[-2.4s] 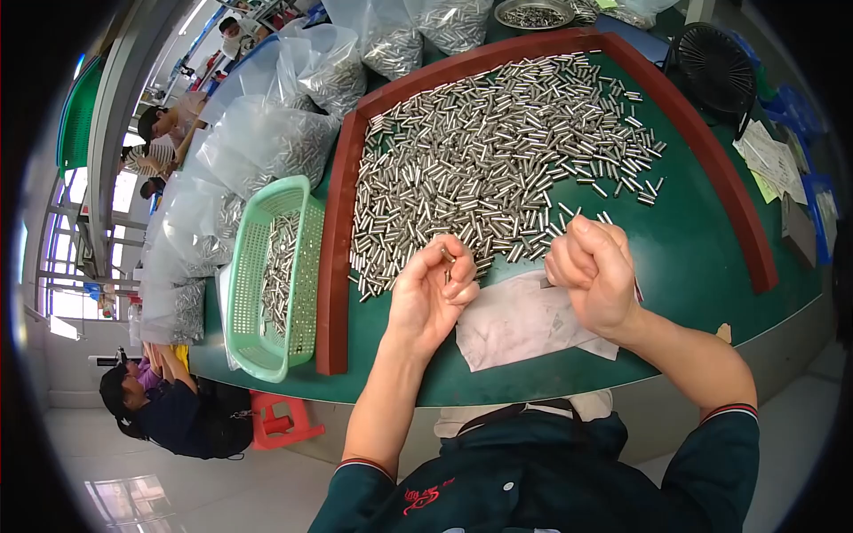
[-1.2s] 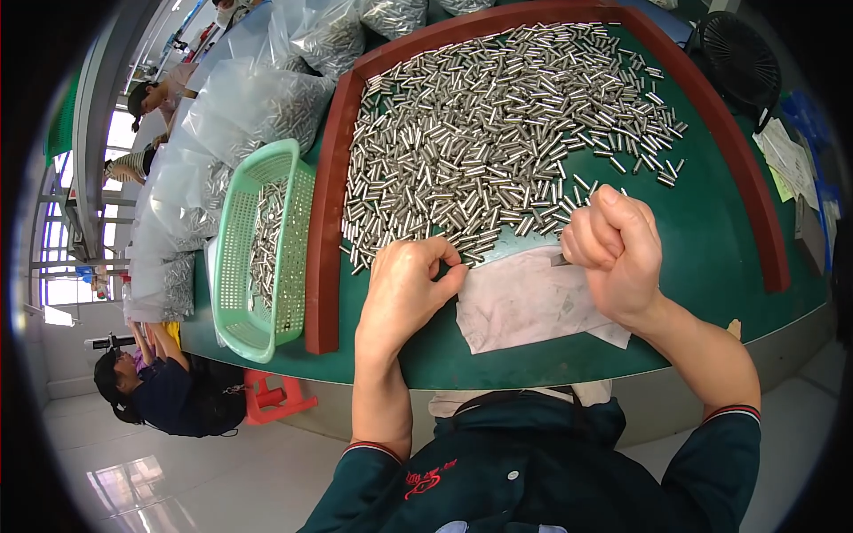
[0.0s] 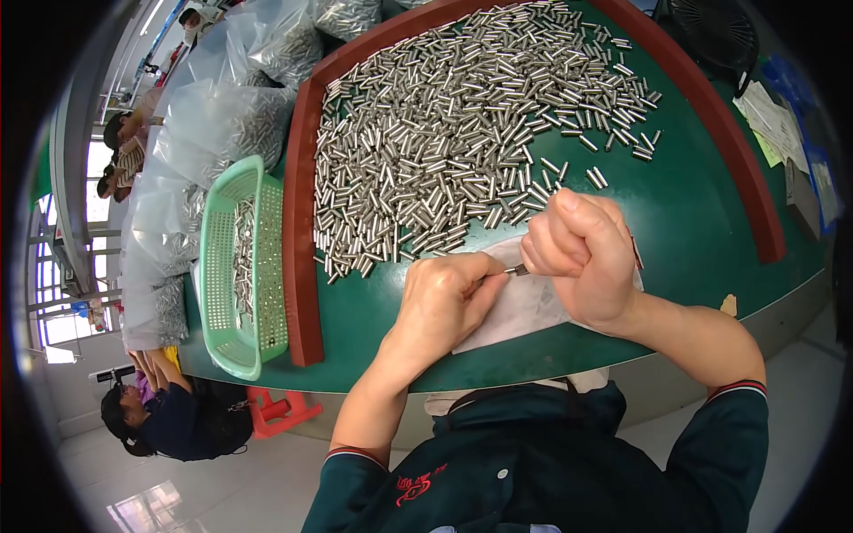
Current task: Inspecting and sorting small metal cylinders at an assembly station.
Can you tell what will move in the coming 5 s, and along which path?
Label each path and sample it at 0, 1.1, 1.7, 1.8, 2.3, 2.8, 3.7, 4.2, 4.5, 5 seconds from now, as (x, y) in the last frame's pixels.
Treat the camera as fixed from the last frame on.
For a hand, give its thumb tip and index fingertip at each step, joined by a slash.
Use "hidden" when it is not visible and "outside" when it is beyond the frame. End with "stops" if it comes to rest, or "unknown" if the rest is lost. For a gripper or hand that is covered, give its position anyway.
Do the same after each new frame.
small metal cylinder: (509, 270) (441, 238) hidden hidden hidden hidden hidden hidden hidden hidden
small metal cylinder: hidden hidden hidden (438, 254) (505, 276) (506, 277) (476, 258) (466, 245) (406, 252) hidden
left hand: (493, 279)/(489, 278) (428, 243)/(433, 238) (444, 254)/(418, 266) (442, 258)/(418, 267) (488, 287)/(484, 282) (489, 286)/(472, 294) (469, 266)/(464, 264) (452, 245)/(470, 230) (387, 211)/(412, 243) (463, 252)/(456, 245)

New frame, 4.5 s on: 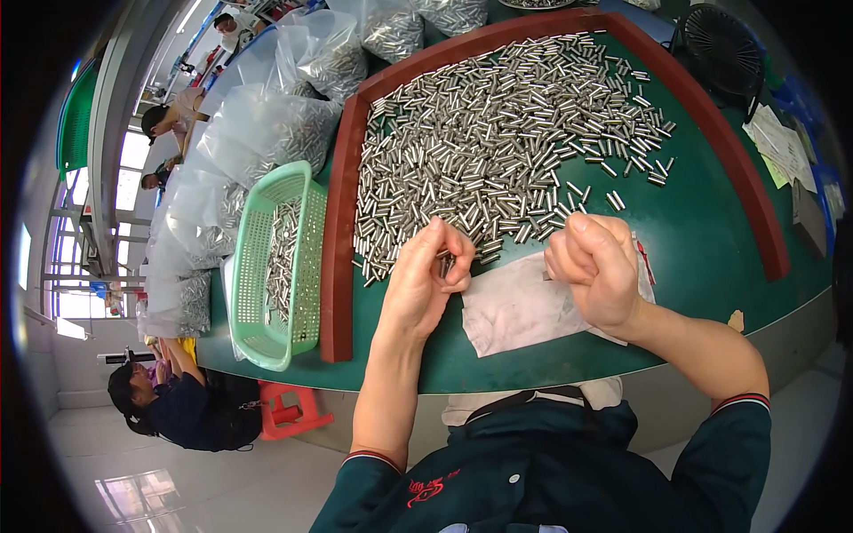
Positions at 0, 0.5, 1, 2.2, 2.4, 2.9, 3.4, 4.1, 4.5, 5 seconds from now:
small metal cylinder: hidden hidden (528, 273) (528, 263) (530, 263) (517, 258) (533, 280) (534, 281) (529, 279) (501, 257)
left hand: (430, 221)/(450, 251) (494, 264)/(487, 258) (503, 285)/(505, 279) (519, 274)/(510, 273) (521, 274)/(515, 272) (507, 268)/(500, 269) (517, 286)/(514, 286) (515, 288)/(517, 282) (511, 288)/(508, 284) (491, 257)/(503, 247)

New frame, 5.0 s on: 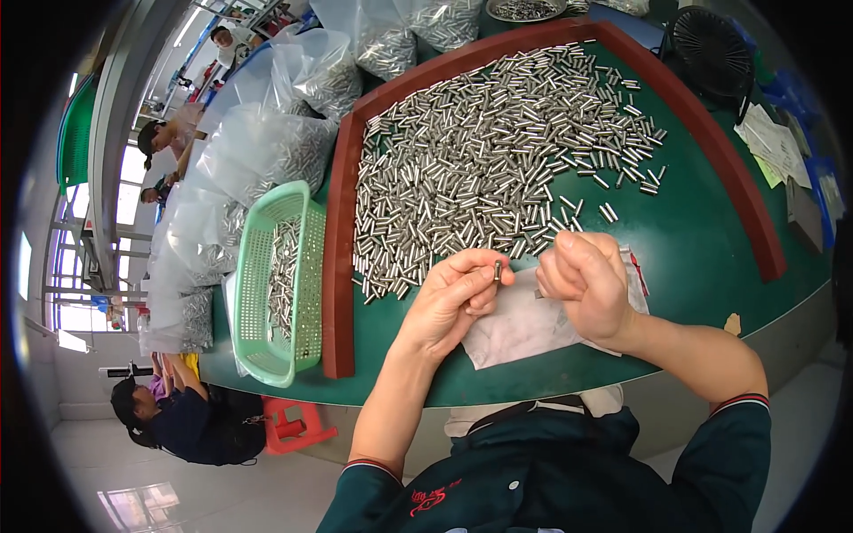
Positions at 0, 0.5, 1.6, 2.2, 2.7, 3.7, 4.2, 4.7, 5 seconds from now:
small metal cylinder: hidden (485, 260) (527, 295) (524, 297) (505, 278) hidden hidden hidden hidden
small metal cylinder: hidden hidden hidden hidden hidden (474, 272) (498, 285) (524, 299) (524, 299)
left hand: (487, 272)/(499, 261) (474, 271)/(465, 266) (508, 303)/(508, 297) (512, 302)/(511, 297) (495, 286)/(497, 285) (472, 279)/(460, 278) (505, 307)/(516, 295) (506, 307)/(503, 304) (505, 308)/(502, 304)

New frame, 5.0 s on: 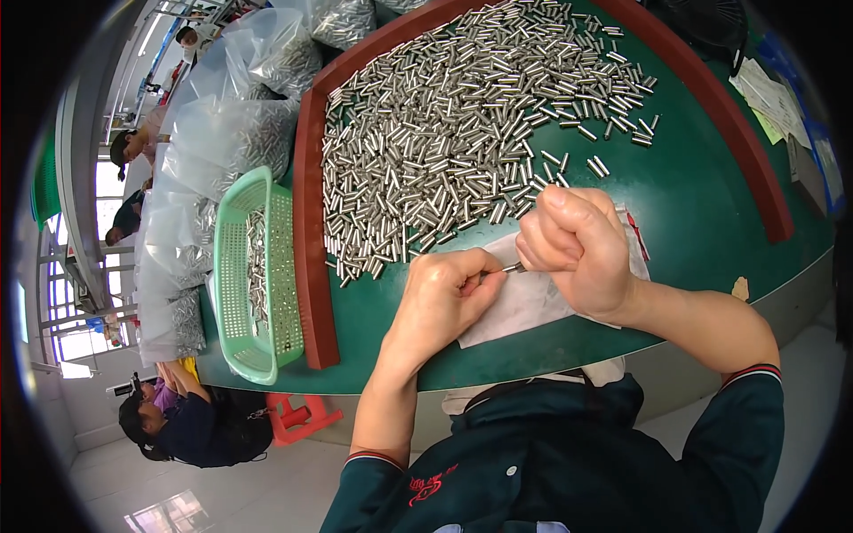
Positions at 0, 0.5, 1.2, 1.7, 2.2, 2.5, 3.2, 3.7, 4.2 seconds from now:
small metal cylinder: (510, 268) (511, 268) (512, 268) (487, 250) (464, 231) (457, 226) hidden hidden hidden
left hand: (490, 279)/(486, 275) (494, 277)/(490, 274) (493, 278)/(489, 277) (470, 260)/(468, 260) (449, 229)/(465, 220) (445, 222)/(473, 212) (206, 267)/(206, 250) (413, 263)/(404, 257) (451, 268)/(445, 263)
right hand: (548, 186)/(581, 250) (545, 196)/(578, 255) (541, 211)/(576, 265) (536, 212)/(570, 259) unknown

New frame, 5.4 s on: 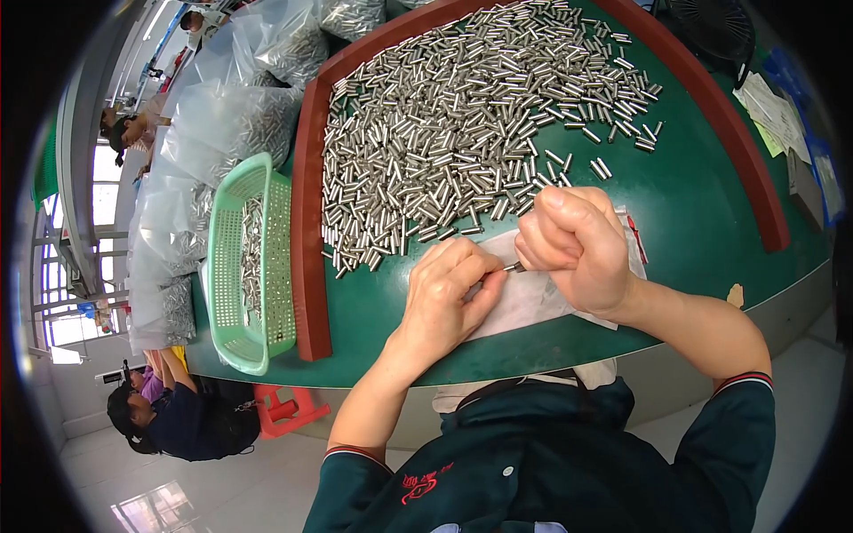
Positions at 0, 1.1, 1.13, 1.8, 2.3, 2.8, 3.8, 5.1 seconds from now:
small metal cylinder: (509, 268) (485, 253) (476, 250) hidden hidden hidden hidden hidden
small metal cylinder: hidden hidden hidden (450, 231) (476, 247) (500, 262) (502, 262) hidden
left hand: (494, 276)/(492, 271) (472, 259)/(471, 251) (463, 253)/(465, 243) (427, 240)/(431, 247) (483, 270)/(489, 260) (490, 271)/(484, 268) (491, 271)/(485, 266) (427, 247)/(418, 244)
right hand: (546, 188)/(581, 247) (557, 186)/(584, 243) (560, 186)/(587, 243) (559, 181)/(588, 242) (559, 186)/(587, 246) (546, 189)/(578, 248) (520, 212)/(548, 262) (522, 188)/(558, 245)

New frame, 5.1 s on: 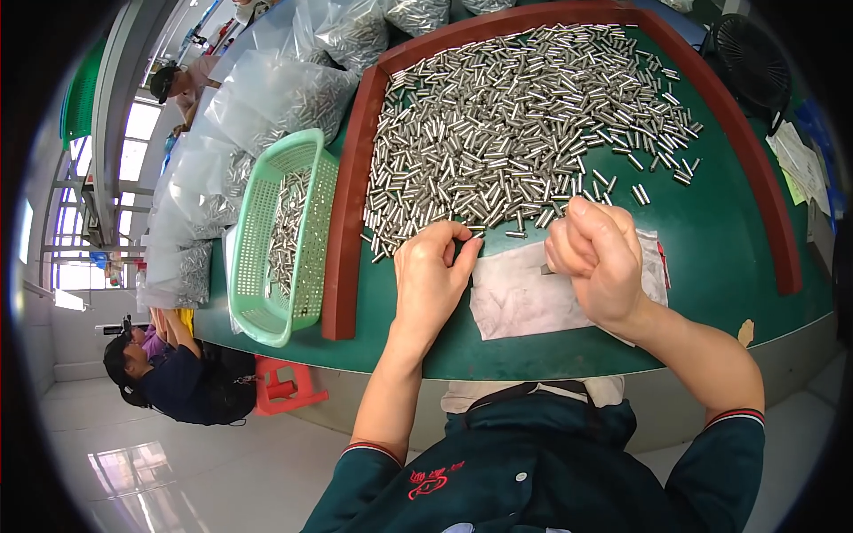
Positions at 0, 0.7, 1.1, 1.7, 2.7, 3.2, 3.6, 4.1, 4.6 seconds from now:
small metal cylinder: (477, 236) (533, 274) (533, 272) (532, 273) (504, 248) (465, 231) hidden hidden hidden
small metal cylinder: hidden hidden hidden hidden hidden hidden (479, 228) (532, 270) (534, 270)
left hand: (469, 246)/(460, 241) (519, 280)/(514, 275) (521, 279)/(515, 276) (522, 281)/(514, 277) (497, 253)/(500, 249) (445, 216)/(471, 219) (468, 239)/(466, 231) (520, 276)/(515, 269) (520, 278)/(515, 273)

